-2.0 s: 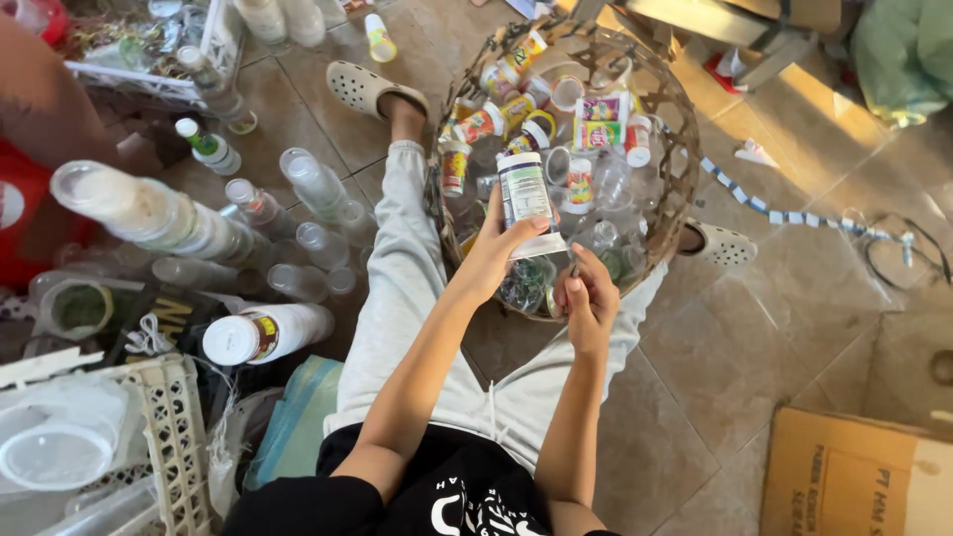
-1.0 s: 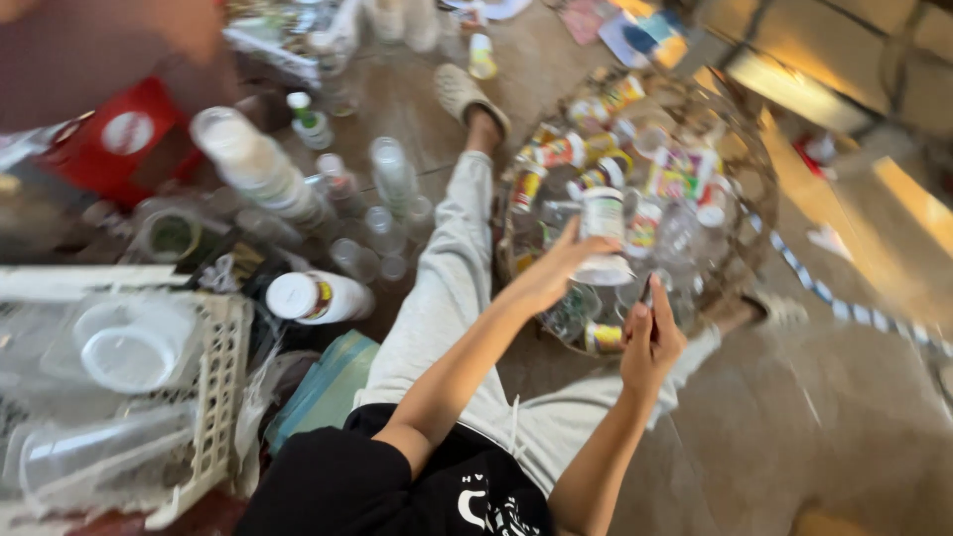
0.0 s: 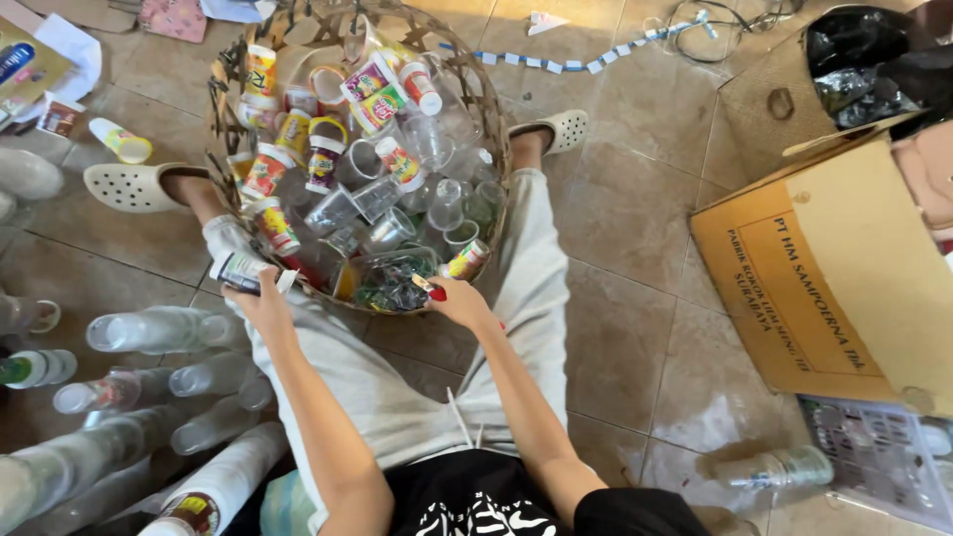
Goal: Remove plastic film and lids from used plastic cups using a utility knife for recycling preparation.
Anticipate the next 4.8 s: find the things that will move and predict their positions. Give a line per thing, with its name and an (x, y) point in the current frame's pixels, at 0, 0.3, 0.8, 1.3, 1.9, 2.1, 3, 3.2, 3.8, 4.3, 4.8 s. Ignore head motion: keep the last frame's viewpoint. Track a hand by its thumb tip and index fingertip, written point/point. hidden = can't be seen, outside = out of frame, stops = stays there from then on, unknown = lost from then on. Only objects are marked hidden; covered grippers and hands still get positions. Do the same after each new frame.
white plastic cup with dark label: (250, 275) (279, 285) (249, 298) (260, 292) (288, 279) (275, 284) (261, 305) (263, 300) (253, 308) (255, 310) (239, 314)
red utility knife: (432, 290) (438, 291) (406, 284) (419, 300) (387, 302) (390, 302) (400, 298) stops
round red plastic lid: (298, 271) (298, 271) (298, 271) (298, 271) (298, 271) (298, 271) (298, 271) (298, 271) (298, 271) (298, 271) (305, 244)
left hand: (279, 262)/(235, 271) (283, 265)/(260, 284) (261, 284)/(247, 282) (260, 291)/(256, 283) (296, 263)/(285, 268) (278, 272)/(270, 272) (259, 289)/(256, 294) (262, 286)/(259, 290) (249, 296)/(247, 298) (251, 296)/(247, 298) (233, 302)/(232, 301)
right hand: (424, 305)/(428, 282) (433, 306)/(435, 286) (415, 298)/(423, 266) (411, 302)/(418, 267) (400, 283)/(414, 264) (398, 279)/(408, 261) (352, 219)/(340, 208) (333, 233)/(334, 238) (362, 252)/(341, 249) (341, 269)/(343, 257) (318, 259)/(319, 254)

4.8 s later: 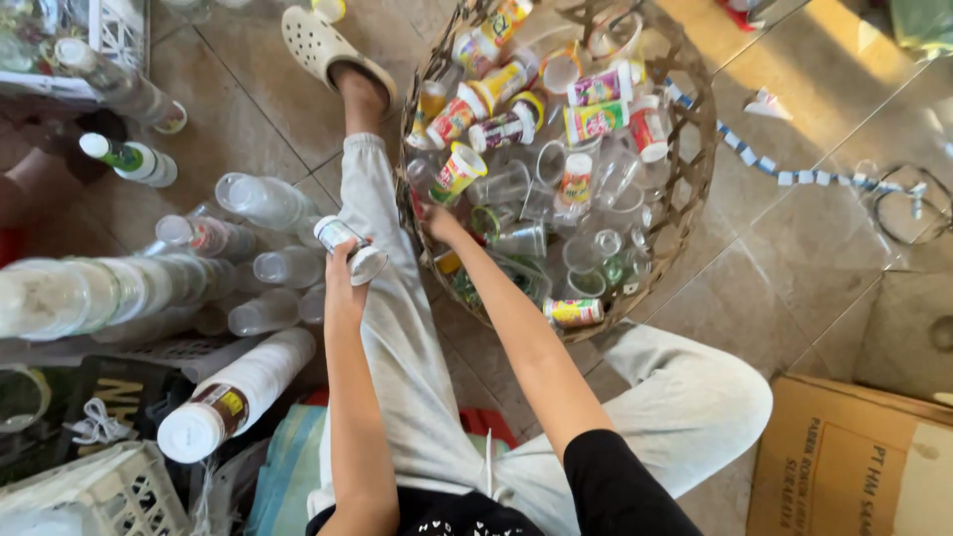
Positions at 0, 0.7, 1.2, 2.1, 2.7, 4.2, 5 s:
white plastic cup with dark label: (348, 249) (353, 245) (378, 232) (401, 223) (410, 217) (361, 236) (394, 248)
round red plastic lid: (420, 207) (467, 193) (618, 374) (464, 354) outside (445, 463) (452, 463)
left hand: (350, 236)/(347, 233) (354, 232)/(357, 231) (378, 219)/(384, 222) (399, 213)/(405, 206) (439, 242)/(422, 205) (395, 225)/(382, 208) (398, 250)/(391, 235)
right hand: (417, 221)/(418, 217) (471, 198)/(482, 176) (516, 304)/(526, 278) (428, 292)/(451, 272) (420, 434)/(403, 410) (383, 412)/(374, 382) (419, 396)/(420, 367)

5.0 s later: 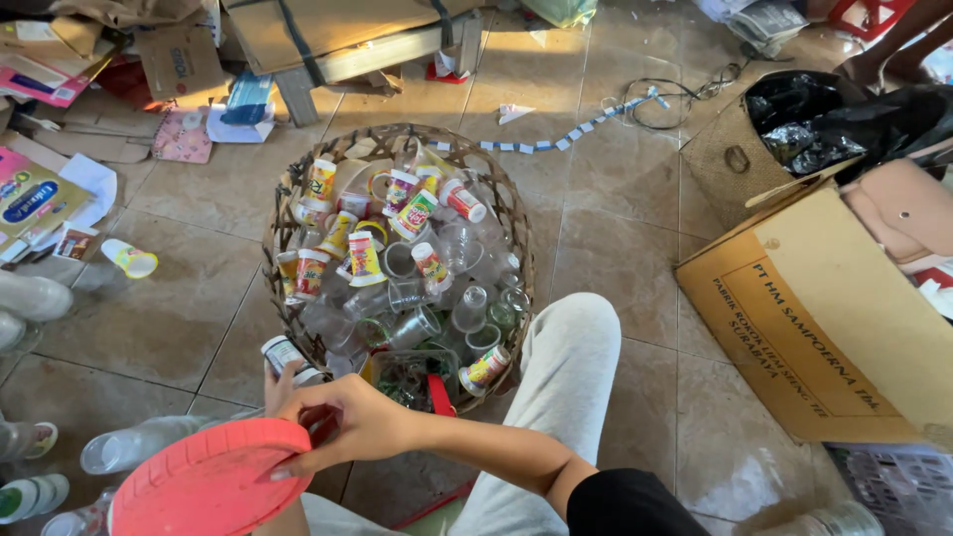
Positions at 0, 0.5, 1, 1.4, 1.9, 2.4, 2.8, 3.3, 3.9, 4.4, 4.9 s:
white plastic cup with dark label: (292, 362) (293, 342) (304, 328) (345, 308) (317, 301) (310, 257) (331, 223) (343, 228) (368, 194) (366, 201) (362, 203)
round red plastic lid: (209, 479) (248, 357) (245, 485) (255, 468) (252, 374) (295, 418) (356, 358) (339, 334) (341, 302) (582, 220) (574, 236)
woven basket of plastic cups: (399, 268) (399, 268) (399, 268) (399, 268) (399, 268) (458, 218) (460, 201) (455, 189) (461, 182) (474, 192) (487, 169)
left hand: (295, 361)/(286, 352) (315, 339)/(307, 334) (337, 313)/(316, 323) (357, 304)/(327, 317) (335, 305)/(300, 308) (332, 258)/(303, 263) (347, 214)/(329, 217) (358, 212)/(336, 210) (385, 185)/(352, 187) (386, 187)/(356, 182) (368, 186)/(372, 195)
right hand: (296, 470)/(286, 443) (313, 421)/(315, 390) (304, 469)/(274, 459) (306, 456)/(290, 427) (325, 425)/(323, 396) (355, 423)/(359, 402) (402, 382)/(412, 361) (382, 359)/(395, 335) (376, 335)/(390, 320) (587, 246)/(602, 241) (588, 242)/(601, 251)

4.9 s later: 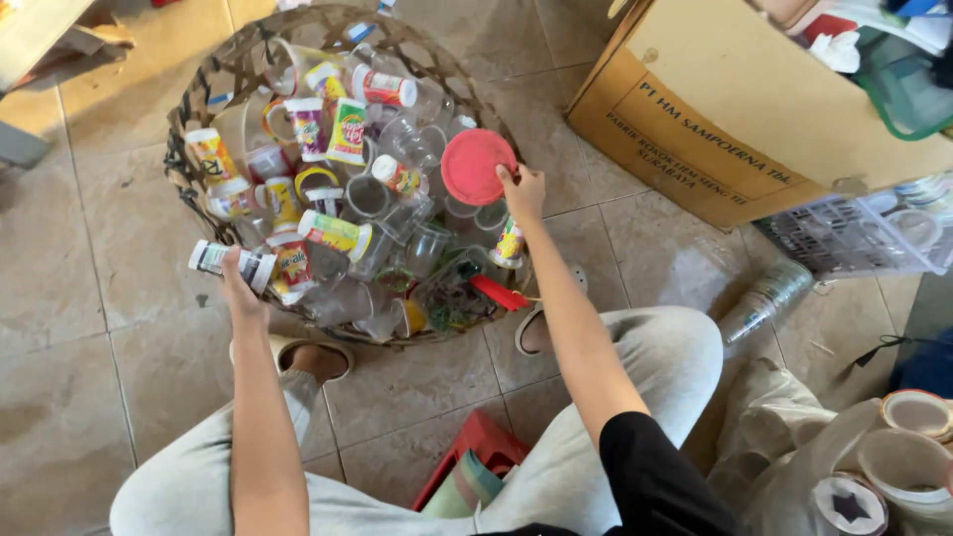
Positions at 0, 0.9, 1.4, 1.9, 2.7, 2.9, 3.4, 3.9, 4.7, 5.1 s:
white plastic cup with dark label: (232, 265) (330, 220) (347, 218) (352, 230) (382, 239) (401, 232) (435, 226) (452, 214) (465, 201) (463, 203)
round red plastic lid: (479, 167) (567, 221) (580, 241) (583, 254) (601, 290) (610, 296) (637, 318) (646, 320) (650, 319) (666, 326)
woven basket of plastic cups: (353, 176) (463, 196) (484, 209) (487, 227) (513, 261) (530, 262) (569, 272) (577, 269) (584, 264) (601, 277)
left hand: (225, 244)/(238, 248) (331, 207)/(334, 211) (352, 200)/(352, 205) (363, 212)/(358, 217) (395, 217)/(386, 221) (416, 214)/(406, 216) (455, 211)/(443, 210) (472, 200)/(457, 199) (486, 190)/(469, 189) (480, 193)/(460, 195)
right hand: (498, 167)/(513, 167) (584, 228)/(594, 241) (597, 247)/(608, 260) (598, 260)/(611, 273) (618, 292)/(628, 307) (628, 299)/(634, 315) (655, 323)/(656, 339) (661, 328)/(662, 345) (666, 328)/(667, 344) (673, 327)/(692, 336)

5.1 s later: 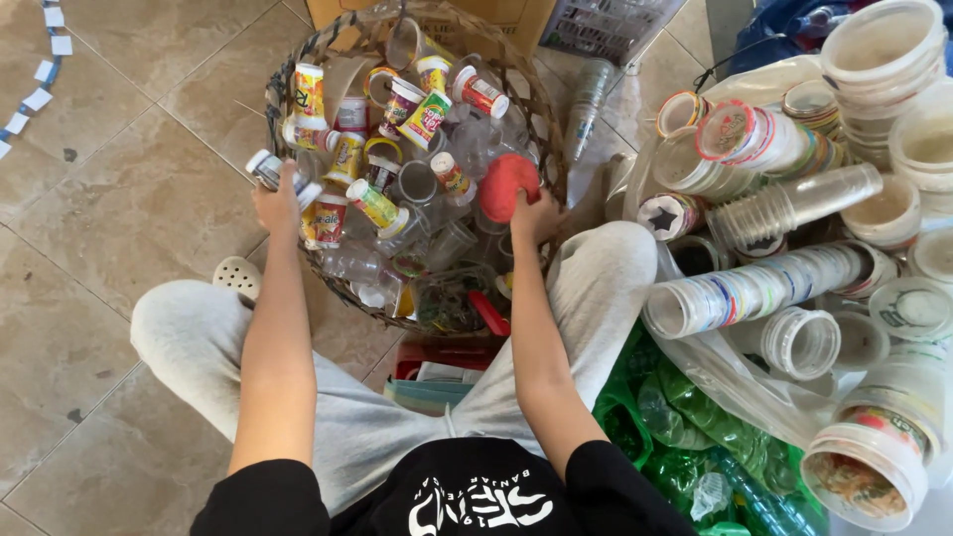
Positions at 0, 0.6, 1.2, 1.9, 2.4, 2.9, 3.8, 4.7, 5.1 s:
white plastic cup with dark label: (283, 179) (371, 141) (432, 184) (361, 131) (376, 156) (387, 165) (368, 165) (381, 152) (390, 152)
red utility knife: (488, 313) (488, 313) (488, 313) (488, 313) (488, 334) (473, 303) (490, 282) (462, 248) (463, 215)
round red plastic lid: (509, 188) (555, 131) (548, 155) (473, 176) stops
woven basket of plastic cups: (415, 167) (409, 186) stops
left hand: (292, 160)/(278, 173) (401, 139)/(360, 124) (469, 188)/(438, 168) (347, 123)/(370, 105) (357, 128)/(371, 135) (367, 135)/(381, 144) (353, 136)/(365, 143) (366, 131)/(383, 129) (356, 128)/(380, 121)
right hand: (519, 187)/(538, 187) (536, 130)/(561, 119) (523, 146)/(530, 144) (466, 260)/(483, 254) (470, 325)/(482, 311) (461, 309)/(474, 299) (481, 279)/(487, 271) (467, 250)/(464, 225) (478, 212)/(471, 174)

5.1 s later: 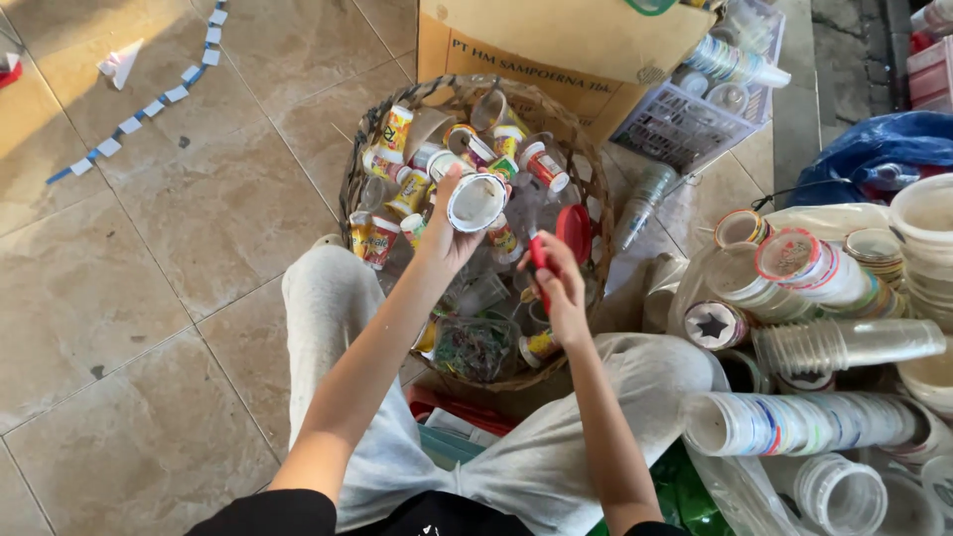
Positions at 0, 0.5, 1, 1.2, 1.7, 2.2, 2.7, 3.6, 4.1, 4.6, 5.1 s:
white plastic cup with dark label: (471, 195) (468, 202) (469, 205) (475, 213) (484, 219) (463, 199) (472, 207) (503, 196) (503, 213) (492, 223) (493, 224)
red utility knife: (539, 265) (492, 259) (502, 263) (515, 251) (551, 218) (537, 226) (538, 233) (540, 248) (558, 230) (538, 252) (538, 252)
left hand: (448, 169)/(470, 167) (445, 168)/(478, 178) (449, 169)/(479, 181) (461, 179)/(482, 188) (486, 180)/(490, 195) (456, 175)/(469, 173) (463, 183)/(483, 179) (480, 154)/(504, 176) (501, 176)/(504, 192) (491, 185)/(490, 205) (493, 183)/(490, 206)
right hand: (537, 266)/(539, 231) (490, 279)/(491, 256) (503, 278)/(502, 260) (516, 269)/(515, 248) (549, 245)/(551, 231) (545, 237)/(550, 217) unknown

